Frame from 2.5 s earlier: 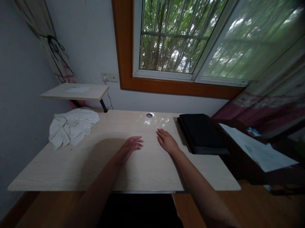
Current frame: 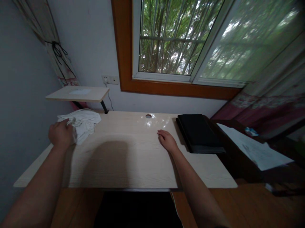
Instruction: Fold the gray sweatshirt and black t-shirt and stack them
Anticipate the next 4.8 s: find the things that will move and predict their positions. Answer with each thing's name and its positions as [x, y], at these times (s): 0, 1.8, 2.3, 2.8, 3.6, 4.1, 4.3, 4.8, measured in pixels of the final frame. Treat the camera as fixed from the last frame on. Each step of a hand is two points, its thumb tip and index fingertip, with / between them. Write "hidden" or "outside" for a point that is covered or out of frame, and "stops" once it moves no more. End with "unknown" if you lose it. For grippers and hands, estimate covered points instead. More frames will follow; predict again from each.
white t-shirt: hidden [151, 141] [153, 141] [152, 136] [148, 137] [141, 135] [148, 131] [149, 131]

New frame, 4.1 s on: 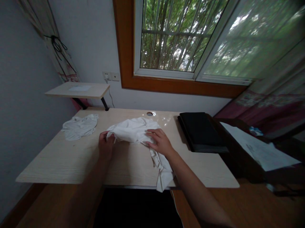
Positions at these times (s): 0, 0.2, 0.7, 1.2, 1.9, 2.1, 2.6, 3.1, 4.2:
white t-shirt: [142, 133] [149, 129] [150, 130] [155, 138] [141, 145] [140, 146] [140, 146] [141, 146] [145, 143]
left hand: [113, 134]/[110, 132] [114, 135]/[110, 133] [119, 139]/[117, 138] [131, 146]/[136, 140] [89, 143]/[90, 141] [82, 144]/[84, 141] [119, 129]/[122, 123] [120, 124]/[119, 128] [156, 154]/[160, 156]
right hand: [147, 143]/[146, 135] [132, 146]/[132, 128] [158, 114]/[154, 112] [169, 127]/[170, 125] [178, 136]/[182, 129] [176, 135]/[183, 128] [176, 134]/[184, 129] [176, 136]/[181, 129] [160, 139]/[159, 139]

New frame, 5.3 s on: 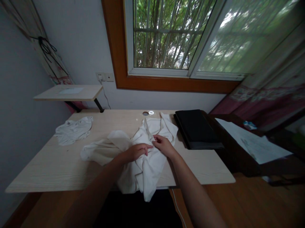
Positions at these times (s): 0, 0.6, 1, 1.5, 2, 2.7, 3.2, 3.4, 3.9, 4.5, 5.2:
white t-shirt: [141, 160] [140, 156] [143, 158] [133, 167] [142, 165] [137, 166] [137, 166] [136, 165] [135, 151] [138, 150] [142, 148]
left hand: [146, 151]/[146, 156] [130, 139]/[131, 139] [134, 154]/[138, 151] [107, 139]/[111, 135] [114, 144]/[119, 141] [119, 158]/[123, 153] [112, 140]/[115, 139] [111, 138]/[115, 140] [93, 130]/[96, 129] [117, 141]/[121, 141] [117, 137]/[120, 137]
right hand: [152, 142]/[151, 138] [160, 139]/[159, 134] [150, 136]/[146, 128] [140, 139]/[136, 141] [147, 138]/[144, 137] [151, 122]/[152, 122] [153, 149]/[155, 137] [149, 151]/[148, 139] [169, 115]/[169, 114] [149, 137]/[144, 137] [162, 134]/[162, 134]

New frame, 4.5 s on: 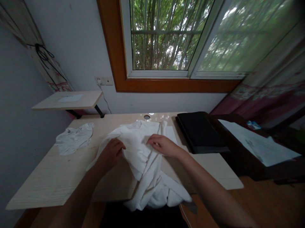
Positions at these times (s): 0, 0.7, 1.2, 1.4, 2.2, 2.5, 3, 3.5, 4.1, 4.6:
white t-shirt: [142, 158] [145, 155] [142, 155] [143, 154] [138, 139] [139, 137] [143, 139] [143, 139] [142, 134] [143, 131]
left hand: [120, 150]/[124, 149] [119, 145]/[122, 144] [128, 146]/[130, 145] [132, 159]/[137, 155] [123, 139]/[128, 134] [125, 149]/[135, 145] [121, 148]/[123, 149] [139, 173]/[142, 164] [149, 163]/[149, 159] [145, 152]/[149, 144]
right hand: [153, 144]/[147, 144] [166, 140]/[165, 140] [156, 149]/[148, 147] [155, 157]/[151, 156] [154, 146]/[146, 140] [150, 150]/[143, 146] [176, 139]/[179, 141] [171, 134]/[170, 136] [176, 127]/[174, 125] [173, 131]/[172, 130]

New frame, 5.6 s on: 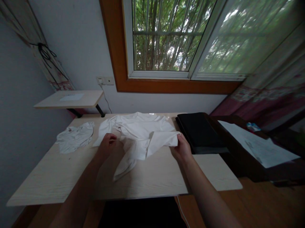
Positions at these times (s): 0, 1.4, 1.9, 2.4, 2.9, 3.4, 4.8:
white t-shirt: [138, 136] [131, 156] [134, 156] [136, 162] [136, 167] [133, 171] [135, 167]
left hand: [118, 140]/[116, 139] [91, 147]/[94, 152] [120, 150]/[123, 146] [121, 161]/[120, 165] [116, 158]/[111, 163] [109, 147]/[109, 149] [99, 136]/[100, 133]
right hand: [176, 133]/[175, 133] [176, 135]/[170, 137] [156, 152]/[151, 144] [155, 160]/[155, 164] [154, 158]/[153, 160] [167, 146]/[168, 139] [178, 125]/[178, 125]

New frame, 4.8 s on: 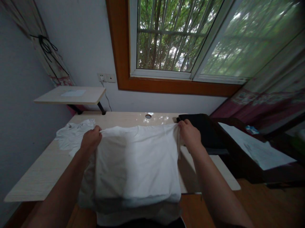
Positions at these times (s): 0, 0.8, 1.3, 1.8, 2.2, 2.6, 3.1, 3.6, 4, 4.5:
left hand: [100, 133]/[101, 131] [107, 125]/[111, 122] [107, 125]/[111, 124] [125, 137]/[126, 131] [120, 132]/[119, 126] [120, 133]/[119, 126] [116, 133]/[117, 127] [116, 134]/[116, 128] [115, 135]/[115, 129] [120, 138]/[120, 131]
right hand: [180, 125]/[180, 125] [146, 138]/[144, 133] [151, 134]/[151, 128] [155, 133]/[154, 127] [156, 132]/[155, 126] [145, 135]/[145, 128] [156, 133]/[155, 127] [155, 132]/[154, 126] stops

